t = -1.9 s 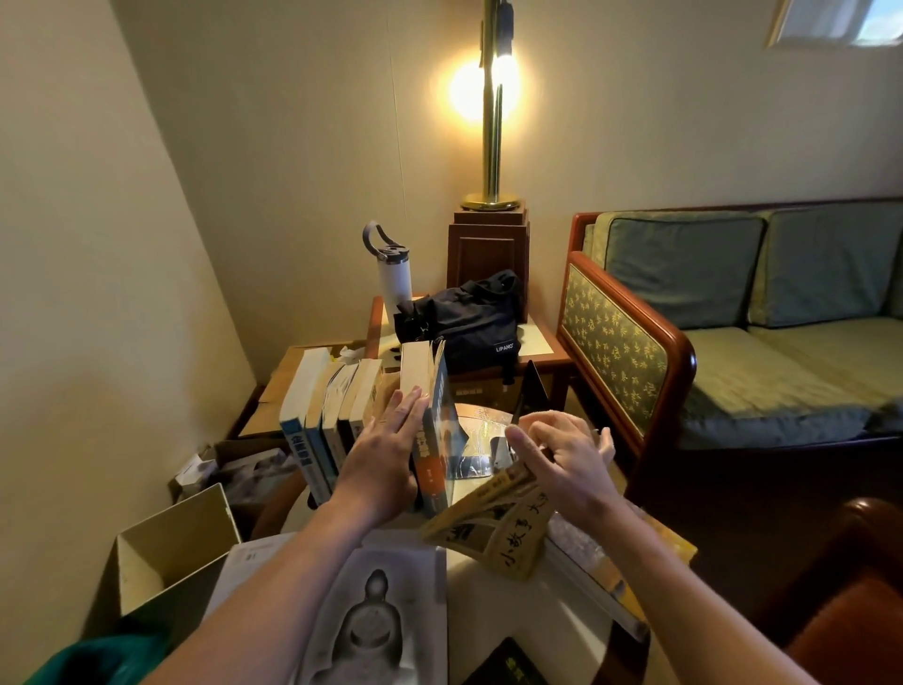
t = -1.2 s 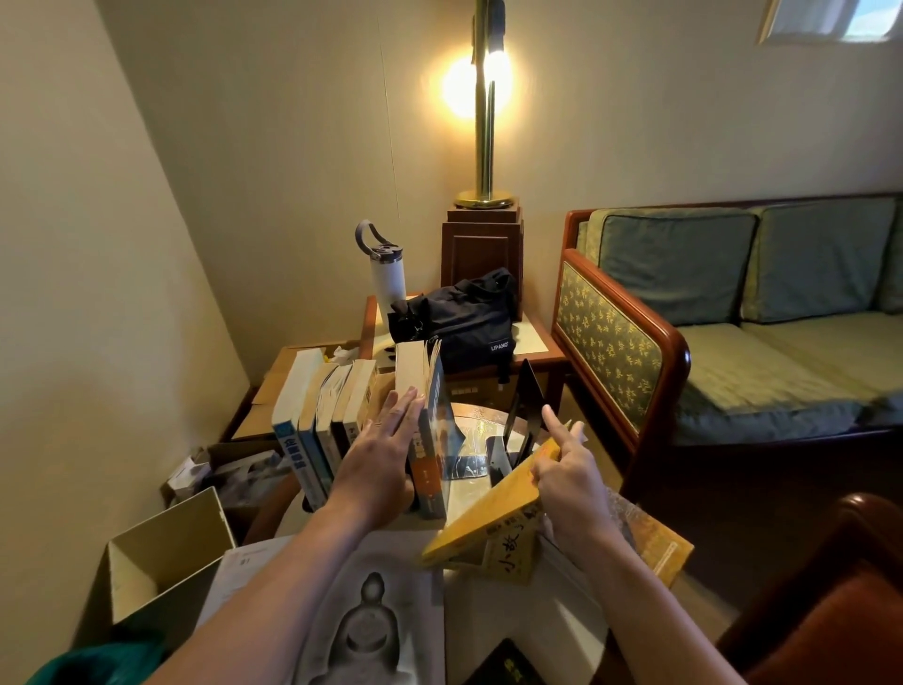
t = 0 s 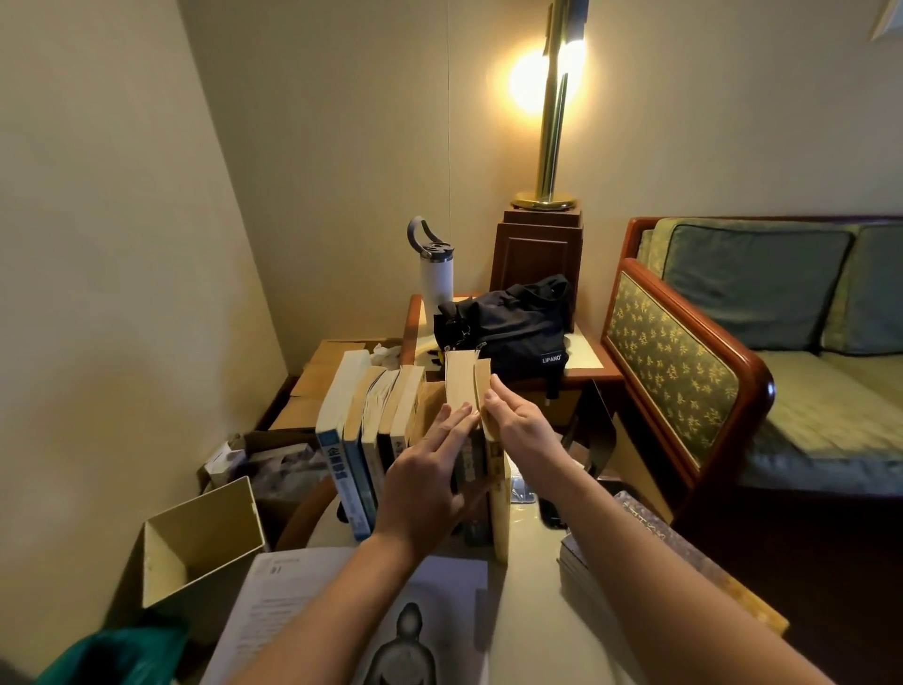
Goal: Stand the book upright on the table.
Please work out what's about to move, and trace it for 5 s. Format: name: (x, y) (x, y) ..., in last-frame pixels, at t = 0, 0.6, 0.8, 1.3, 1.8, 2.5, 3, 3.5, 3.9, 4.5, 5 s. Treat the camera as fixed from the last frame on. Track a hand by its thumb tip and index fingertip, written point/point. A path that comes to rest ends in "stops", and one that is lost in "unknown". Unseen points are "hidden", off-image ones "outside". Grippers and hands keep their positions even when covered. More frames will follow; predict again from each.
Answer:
orange book with Chinese title: (374, 619) (374, 619) (374, 619) (374, 619) (374, 619) (374, 619) (369, 643) (361, 632) (399, 655) (416, 644) (419, 645)
left hand: (495, 475)/(474, 408) (487, 458)/(475, 405) (488, 455)/(474, 408) (467, 448)/(474, 405) (468, 472)/(461, 411) (305, 655)/(280, 593) outside/(208, 658) (201, 680)/(165, 584) (340, 638)/(363, 600) outside/(358, 617) outside/(363, 599)
right hand: (487, 395)/(491, 376) (477, 389)/(484, 364) (479, 387)/(485, 362) (492, 412)/(482, 383) (489, 448)/(481, 405) (465, 553)/(493, 464) outside/(416, 622) outside/(415, 600) (421, 651)/(439, 570) outside/(452, 628) outside/(455, 608)

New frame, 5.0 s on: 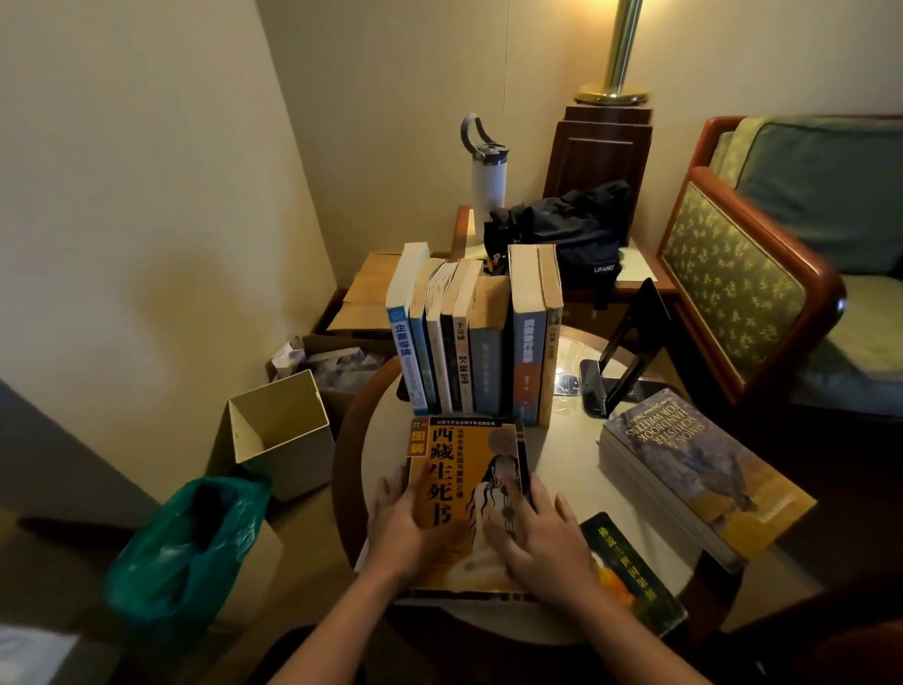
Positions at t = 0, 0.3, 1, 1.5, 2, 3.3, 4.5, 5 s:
orange book with Chinese title: (466, 506) (464, 503) (466, 515) (502, 463) (516, 470) (621, 478) (602, 352) (573, 339)
left hand: (472, 517)/(426, 453) (467, 503)/(437, 457) (438, 487)/(433, 441) (474, 446)/(427, 350) (510, 443)/(499, 385) (633, 475)/(608, 409) (553, 346)/(568, 278) (548, 335)/(556, 281)
right hand: (485, 518)/(505, 464) (485, 520)/(503, 467) (486, 515)/(501, 459) (524, 408)/(569, 340) (528, 422)/(569, 347) (682, 430)/(687, 368) (644, 276)/(647, 241) (575, 262)/(567, 237)

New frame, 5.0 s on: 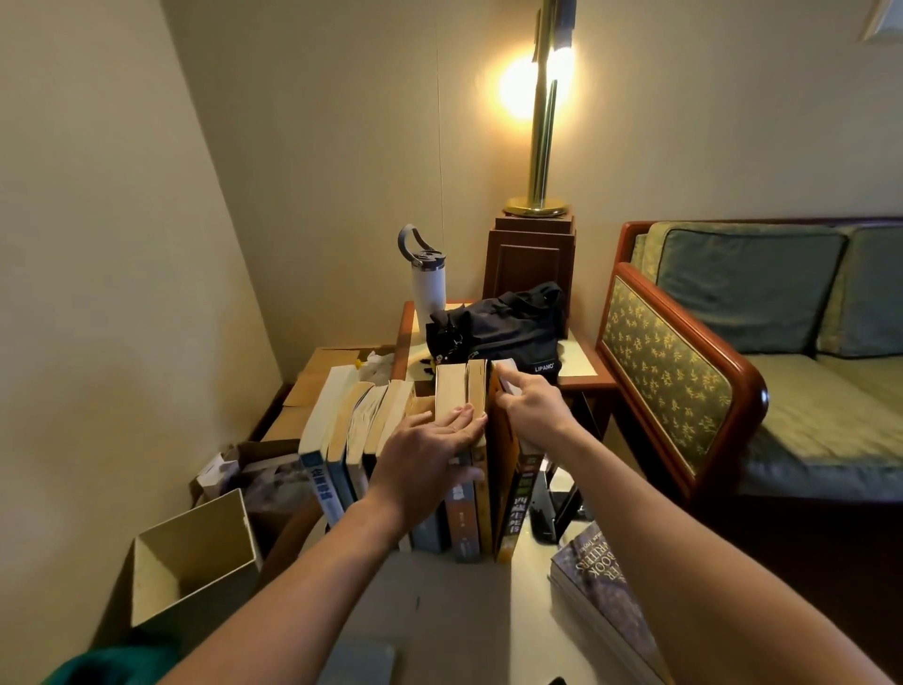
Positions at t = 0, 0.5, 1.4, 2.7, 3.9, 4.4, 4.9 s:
orange book with Chinese title: (512, 459) (494, 459) (491, 459) (508, 456) stops
thick Simon & Schuster handbook: (604, 593) (604, 593) (604, 593) (604, 593) (711, 675) outside (623, 677)
left hand: (479, 471)/(483, 412) (484, 465)/(479, 397) (487, 473)/(473, 398) (616, 634)/(572, 535) (642, 647)/(601, 571) (607, 557)/(558, 485) (534, 537)/(516, 463)
right hand: (501, 390)/(493, 362) (480, 382)/(487, 361) (479, 392)/(492, 371) (632, 566)/(628, 522) (643, 652)/(686, 558) (660, 610)/(707, 534) (595, 581)/(659, 495)

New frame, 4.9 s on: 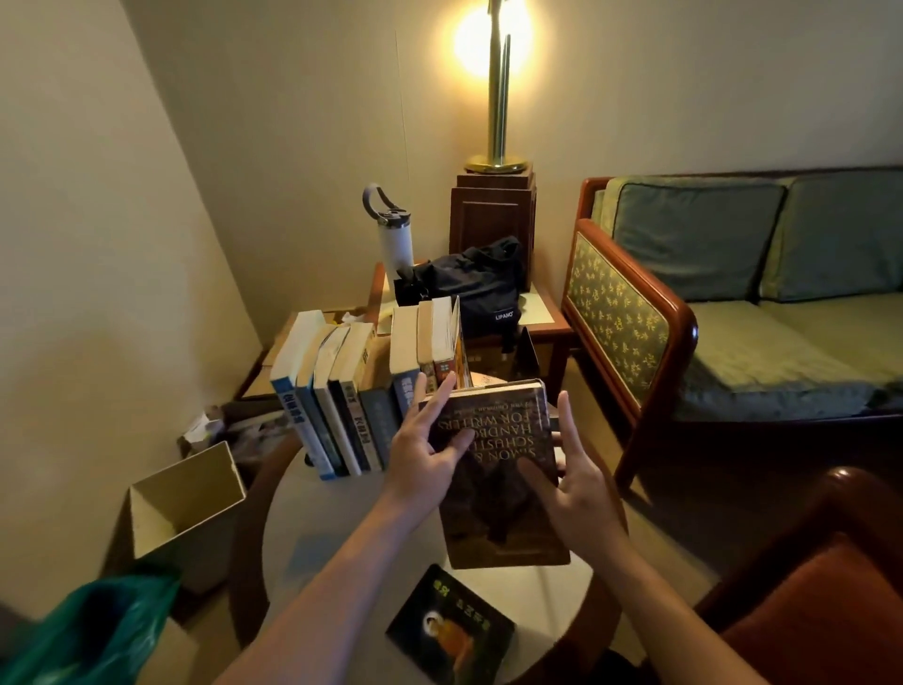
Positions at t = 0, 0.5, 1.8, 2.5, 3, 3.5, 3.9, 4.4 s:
thick Simon & Schuster handbook: (497, 473) (514, 495) (518, 501) (518, 479) (532, 498) (501, 408) (475, 390) (473, 392)
left hand: (470, 431)/(454, 372) (462, 440)/(461, 407) (469, 449)/(486, 458) (485, 438)/(482, 395) (515, 448)/(514, 396) (438, 387)/(450, 327) (442, 402)/(446, 329) (438, 380)/(442, 330)
right hand: (516, 458)/(568, 390) (523, 458)/(564, 381) (537, 494)/(535, 451) (518, 479)/(504, 393) (530, 445)/(539, 378) (507, 366)/(516, 318) (456, 338)/(486, 307) (467, 344)/(480, 334)

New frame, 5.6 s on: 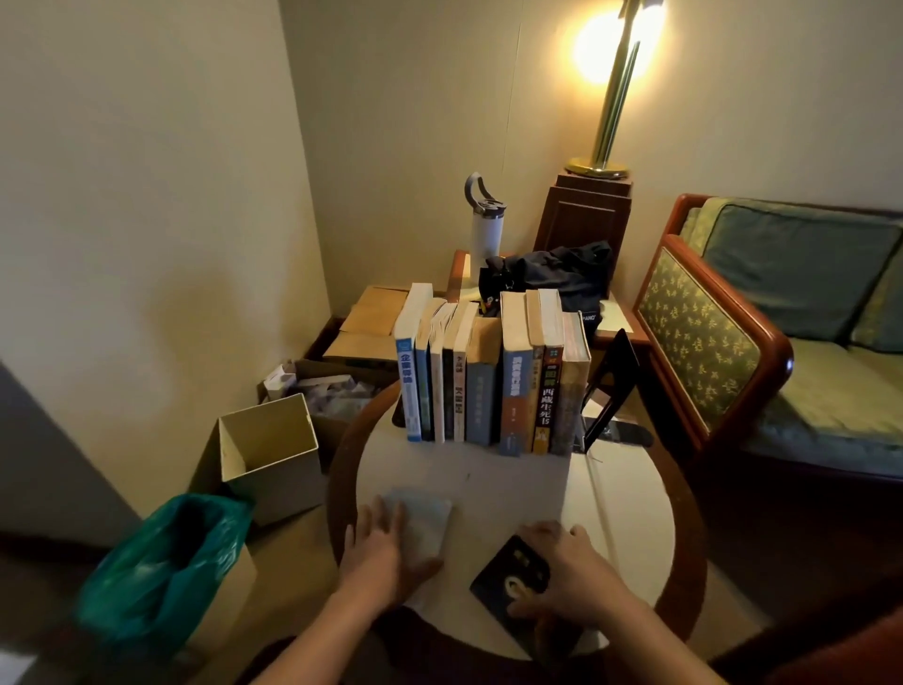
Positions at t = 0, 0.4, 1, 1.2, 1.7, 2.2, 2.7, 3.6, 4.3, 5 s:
small pale blue booklet: (416, 534) (434, 548) (447, 560) (454, 554) (512, 545) (548, 543) (561, 546) (559, 541) (579, 473) (556, 484)
small dark Buddha booklet: (522, 593) (532, 577) (543, 552) (538, 552) (566, 585) (566, 585) (531, 549) (525, 534) (514, 475) (541, 535)
left hand: (443, 554)/(398, 492) (458, 567)/(427, 499) (461, 546)/(417, 503) (452, 513)/(442, 499) (504, 525)/(508, 505) (510, 558)/(506, 539) (521, 571)/(518, 544) (522, 510)/(524, 505) (494, 461)/(480, 429) (536, 502)/(540, 495)
right hand: (508, 603)/(514, 527) (515, 576)/(537, 524) (532, 541)/(562, 481) (515, 528)/(533, 491) (534, 507)/(547, 480) (558, 505)/(581, 473) (555, 543)/(587, 495) (568, 544)/(592, 479) (582, 479)/(583, 463) (559, 506)/(546, 491)

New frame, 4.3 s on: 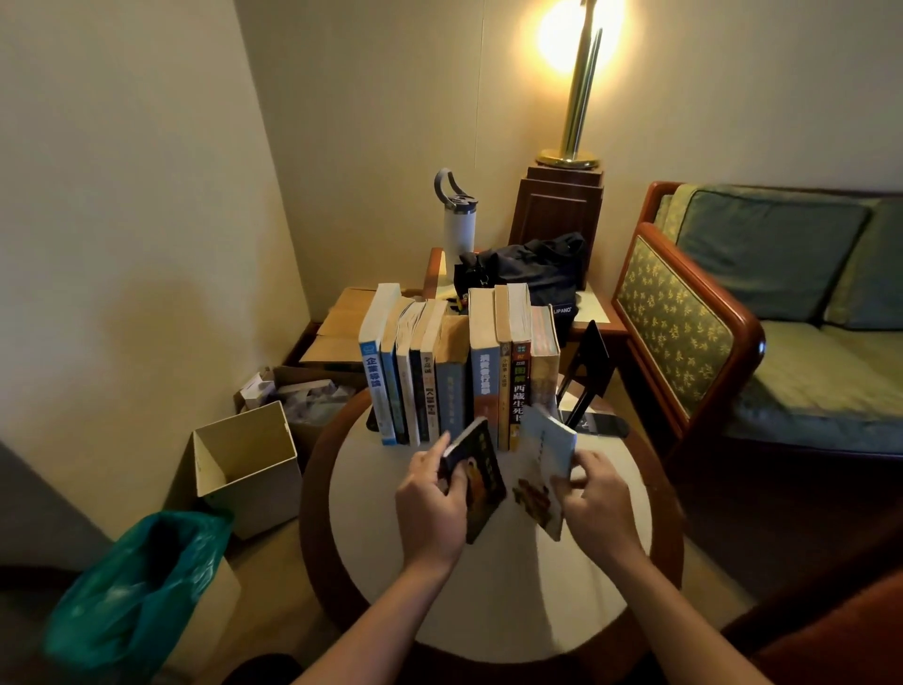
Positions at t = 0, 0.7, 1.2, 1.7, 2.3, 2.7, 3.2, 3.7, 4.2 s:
small pale blue booklet: (545, 470) (516, 482) (512, 501) (519, 508) (544, 494) (548, 493) (540, 504) (562, 499) (547, 494)
small dark Buddha booklet: (476, 477) (505, 537) (505, 539) (513, 535) (535, 520) (545, 532) (643, 561) (582, 525) (560, 537)
left hand: (463, 462)/(447, 430) (506, 501)/(510, 494) (509, 502)/(505, 489) (512, 499)/(533, 509) (510, 476)/(528, 494) (538, 460)/(536, 478) (530, 451)/(535, 489) (555, 470)/(570, 479) (513, 485)/(522, 473)
right hand: (553, 475)/(554, 459) (527, 504)/(515, 489) (519, 475)/(520, 452) (523, 478)/(526, 440) (513, 539)/(524, 463) (542, 537)/(533, 494) (663, 558)/(646, 539) (578, 482)/(561, 487) (548, 477)/(549, 471)

